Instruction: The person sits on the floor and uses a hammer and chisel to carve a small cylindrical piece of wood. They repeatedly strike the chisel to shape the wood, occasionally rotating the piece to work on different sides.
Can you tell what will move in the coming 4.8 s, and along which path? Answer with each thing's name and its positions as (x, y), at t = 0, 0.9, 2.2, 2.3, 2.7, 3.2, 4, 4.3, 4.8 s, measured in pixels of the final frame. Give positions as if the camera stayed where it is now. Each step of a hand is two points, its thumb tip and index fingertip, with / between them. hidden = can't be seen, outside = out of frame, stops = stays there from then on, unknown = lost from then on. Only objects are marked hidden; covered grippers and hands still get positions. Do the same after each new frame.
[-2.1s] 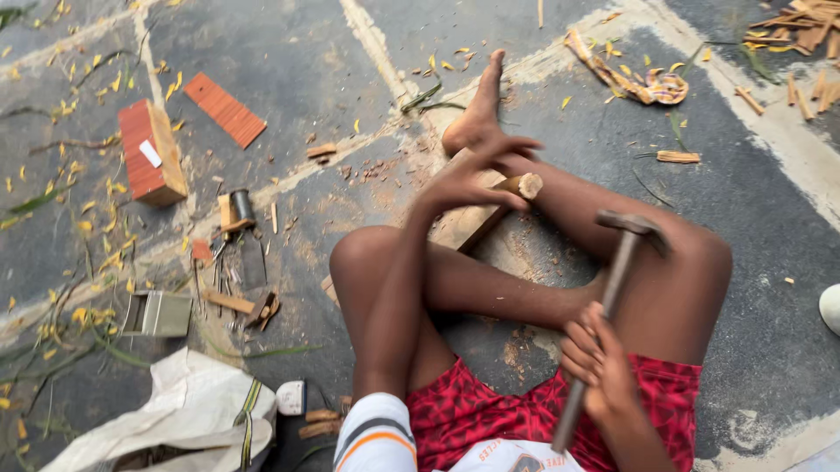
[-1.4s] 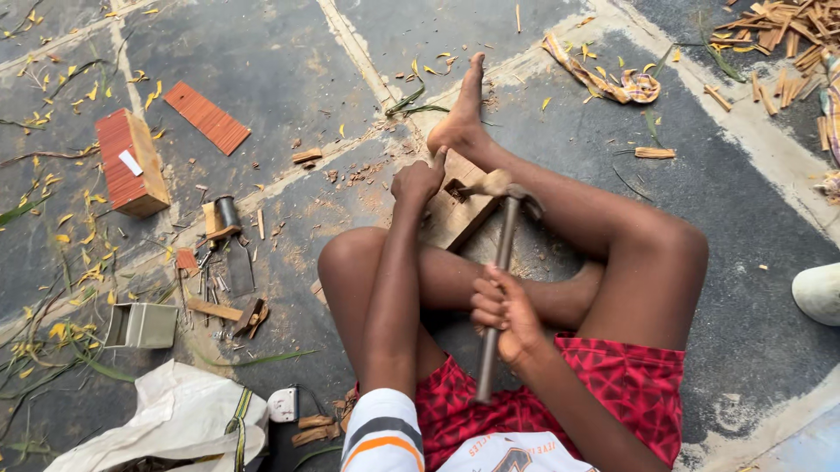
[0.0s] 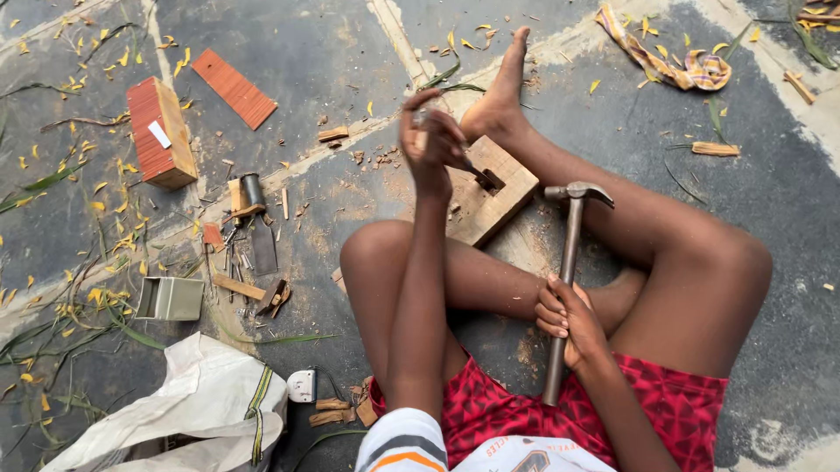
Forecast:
metal claw hammer: (567, 273) (597, 278) (561, 149) (541, 172) (547, 79) (513, 60) (640, 154) (659, 283) (698, 335)
wooden-handled chisel: (453, 152) (523, 167) (469, 140) (466, 142) (472, 138) (469, 137) (486, 141) (509, 152) (500, 150)
left hand: (439, 114)/(438, 104) (570, 177)/(586, 145) (485, 94)/(477, 117) (482, 99)/(480, 114) (489, 99)/(478, 117) (486, 97)/(476, 116) (504, 99)/(500, 103) (548, 130)/(539, 128) (540, 121)/(523, 132)
right hand: (553, 278)/(557, 289) (573, 297)/(569, 300) (556, 188)/(568, 199) (533, 190)/(549, 200) (552, 139)/(559, 131) (520, 108)/(547, 107) (641, 195)/(658, 231) (651, 308)/(648, 320) (687, 351)/(678, 369)

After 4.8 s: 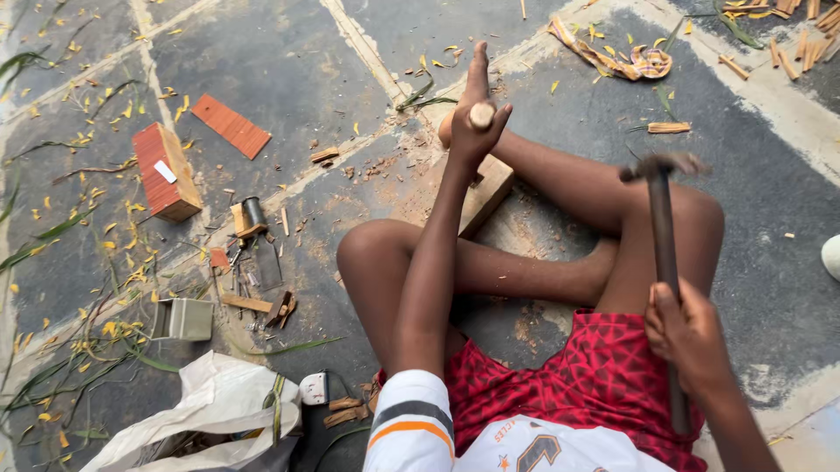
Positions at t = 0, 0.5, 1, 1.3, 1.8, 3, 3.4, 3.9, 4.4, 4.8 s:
metal claw hammer: (667, 273) (637, 212) (625, 236) (633, 244) (614, 243) (549, 170) (621, 121) (662, 241) (739, 107) (661, 177)
wooden-handled chisel: (478, 142) (468, 142) (504, 93) (478, 117) (474, 120) (469, 134) (471, 137) (491, 150) (489, 158) (471, 148)
left hand: (509, 110)/(496, 122) (471, 139)/(474, 143) (494, 80)/(495, 91) (453, 97)/(460, 100) (470, 111)/(466, 128) (516, 117)/(508, 119) (516, 110)/(501, 122) (518, 144)/(493, 158) (525, 147)/(511, 151) (523, 147)/(511, 131)
right hand: (658, 288)/(654, 307) (628, 234)/(626, 252) (614, 248)/(614, 261) (622, 253)/(621, 267) (602, 251)/(605, 266) (577, 169)/(578, 156) (615, 142)/(613, 169) (652, 256)/(638, 267) (675, 194)/(681, 192) (672, 211)/(652, 213)

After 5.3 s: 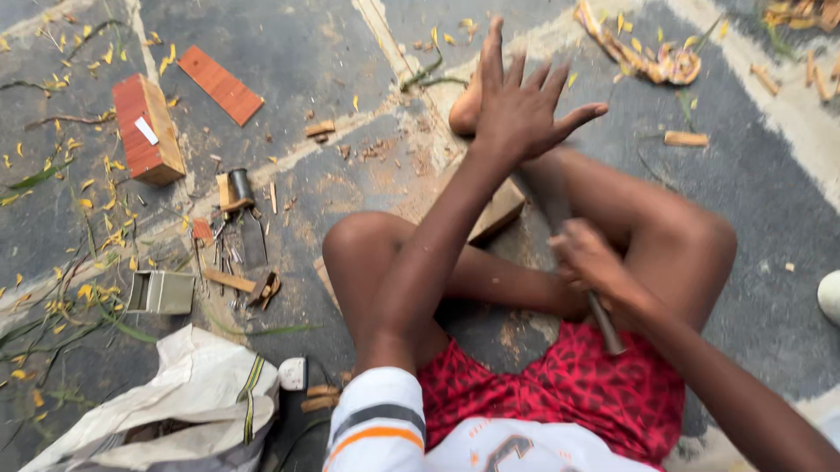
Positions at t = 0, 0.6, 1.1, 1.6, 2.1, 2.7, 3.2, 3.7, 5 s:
metal claw hammer: (567, 236) (602, 226) (639, 189) (645, 167) (610, 243) (596, 241) (578, 240) (569, 236) (638, 224)
wooden-handled chisel: (485, 169) (511, 159) (511, 159) (511, 159) (469, 209) (473, 160) (483, 173) hidden (472, 159)
left hand: (598, 114)/(571, 61) (574, 127)/(563, 64) (580, 124)/(567, 63) (502, 141)/(485, 59) (458, 220)/(462, 194) (545, 87)/(536, 92) (573, 80)/(557, 89) (580, 89)/(568, 80) (535, 128)/(515, 151)
right hand: (559, 246)/(568, 251) (588, 234)/(595, 237) (602, 210)/(608, 216) (604, 236)/(607, 241) (597, 250)/(602, 253) (586, 254)/(591, 253) (566, 253)/(570, 251) (562, 250)/(566, 249) (624, 248)/(622, 257)

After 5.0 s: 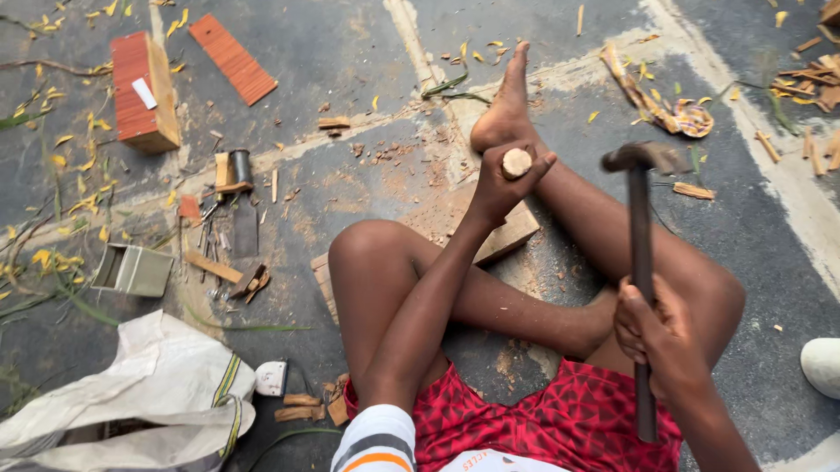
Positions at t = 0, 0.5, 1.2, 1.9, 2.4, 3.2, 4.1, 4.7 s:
metal claw hammer: (642, 269) (629, 255) (616, 241) (630, 252) (675, 282) (599, 334) (594, 324) (596, 327)
wooden-handled chisel: (505, 184) (491, 185) (494, 189) (493, 185) (497, 184) (501, 193) (579, 148) (516, 167)
left hand: (552, 158)/(528, 177) (535, 155)/(516, 178) (541, 157)/(520, 176) (552, 158)/(542, 161) (547, 151)/(527, 163) (515, 173)/(512, 180) (597, 145)/(584, 143) (511, 141)/(494, 165)
right hand: (626, 290)/(622, 298) (623, 289)/(605, 295) (609, 281)/(593, 287) (620, 289)/(612, 306) (672, 300)/(652, 322) (598, 339)/(584, 353) (596, 330)/(580, 344) (595, 330)/(580, 343)

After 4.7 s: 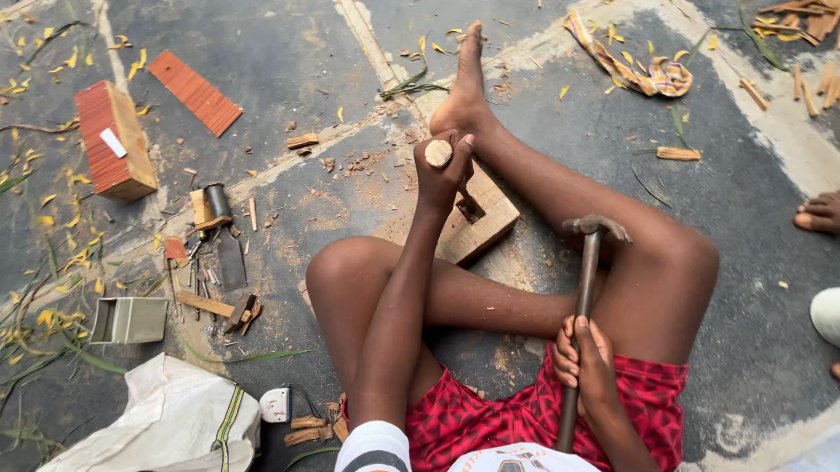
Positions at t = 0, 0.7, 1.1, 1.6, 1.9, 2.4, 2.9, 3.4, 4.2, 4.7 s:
metal claw hammer: (583, 315) (580, 317) (578, 316) (579, 316) (575, 317) (571, 315) (566, 308) (571, 307) (567, 315) (561, 310)
wooden-handled chisel: (453, 177) (470, 176) (471, 176) (470, 174) (454, 199) (453, 173) (485, 167) (522, 117) (493, 160) (478, 164)
left hand: (469, 136)/(455, 163) (493, 138)/(491, 157) (501, 141)/(501, 148) (500, 140)/(496, 152) (478, 171)/(465, 192) (471, 140)/(469, 153) (520, 142)/(509, 153) (559, 103)/(547, 112) (525, 132)/(511, 151) (505, 137)/(502, 145)
right hand: (582, 318)/(569, 333) (579, 319)/(567, 335) (576, 319)/(565, 335) (576, 320)/(566, 335) (575, 321)/(563, 336) (571, 320)/(561, 335) (566, 315)/(556, 330) (570, 309)/(560, 324) (566, 312)/(556, 328) (559, 312)/(550, 326)

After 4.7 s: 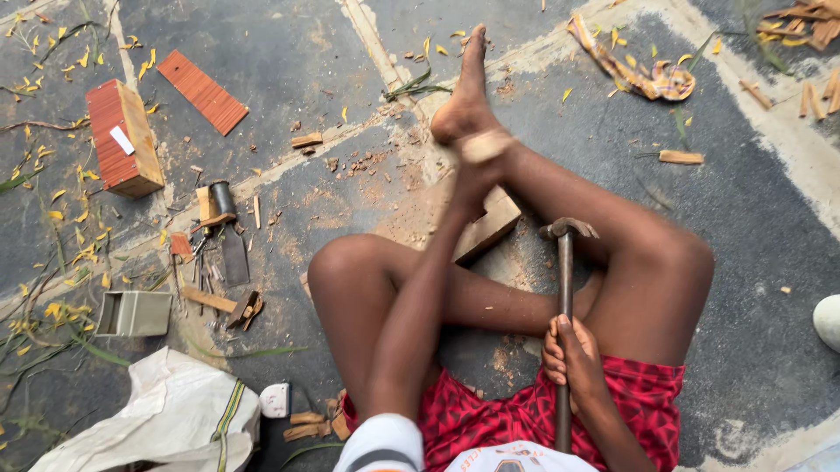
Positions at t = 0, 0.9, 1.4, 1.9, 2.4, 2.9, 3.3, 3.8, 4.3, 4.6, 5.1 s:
metal claw hammer: (566, 315) (575, 316) (674, 163) (660, 169) (642, 153) (738, 145) (692, 191) (654, 263) (648, 260) (643, 187) (636, 174)
wooden-handled chisel: (480, 168) (518, 142) (516, 153) (506, 158) (508, 164) (509, 158) (502, 165) (463, 196) (492, 163) (501, 155) (504, 151)
left hand: (507, 141)/(504, 149) (567, 125)/(543, 139) (553, 133)/(540, 139) (550, 137)/(536, 141) (549, 142)/(537, 147) (551, 144)/(537, 148) (542, 146)/(529, 149) (481, 178)/(470, 185) (530, 127)/(519, 136) (540, 130)/(527, 139) (544, 129)/(532, 133)
right hand: (563, 316)/(554, 331) (575, 313)/(565, 326) (654, 173)/(651, 188) (648, 170)/(658, 194) (654, 176)/(671, 186) (699, 122)/(703, 150) (673, 185)/(684, 214) (647, 255)/(642, 269) (638, 261)/(636, 277) (630, 188)/(634, 208) (638, 171)/(644, 185)

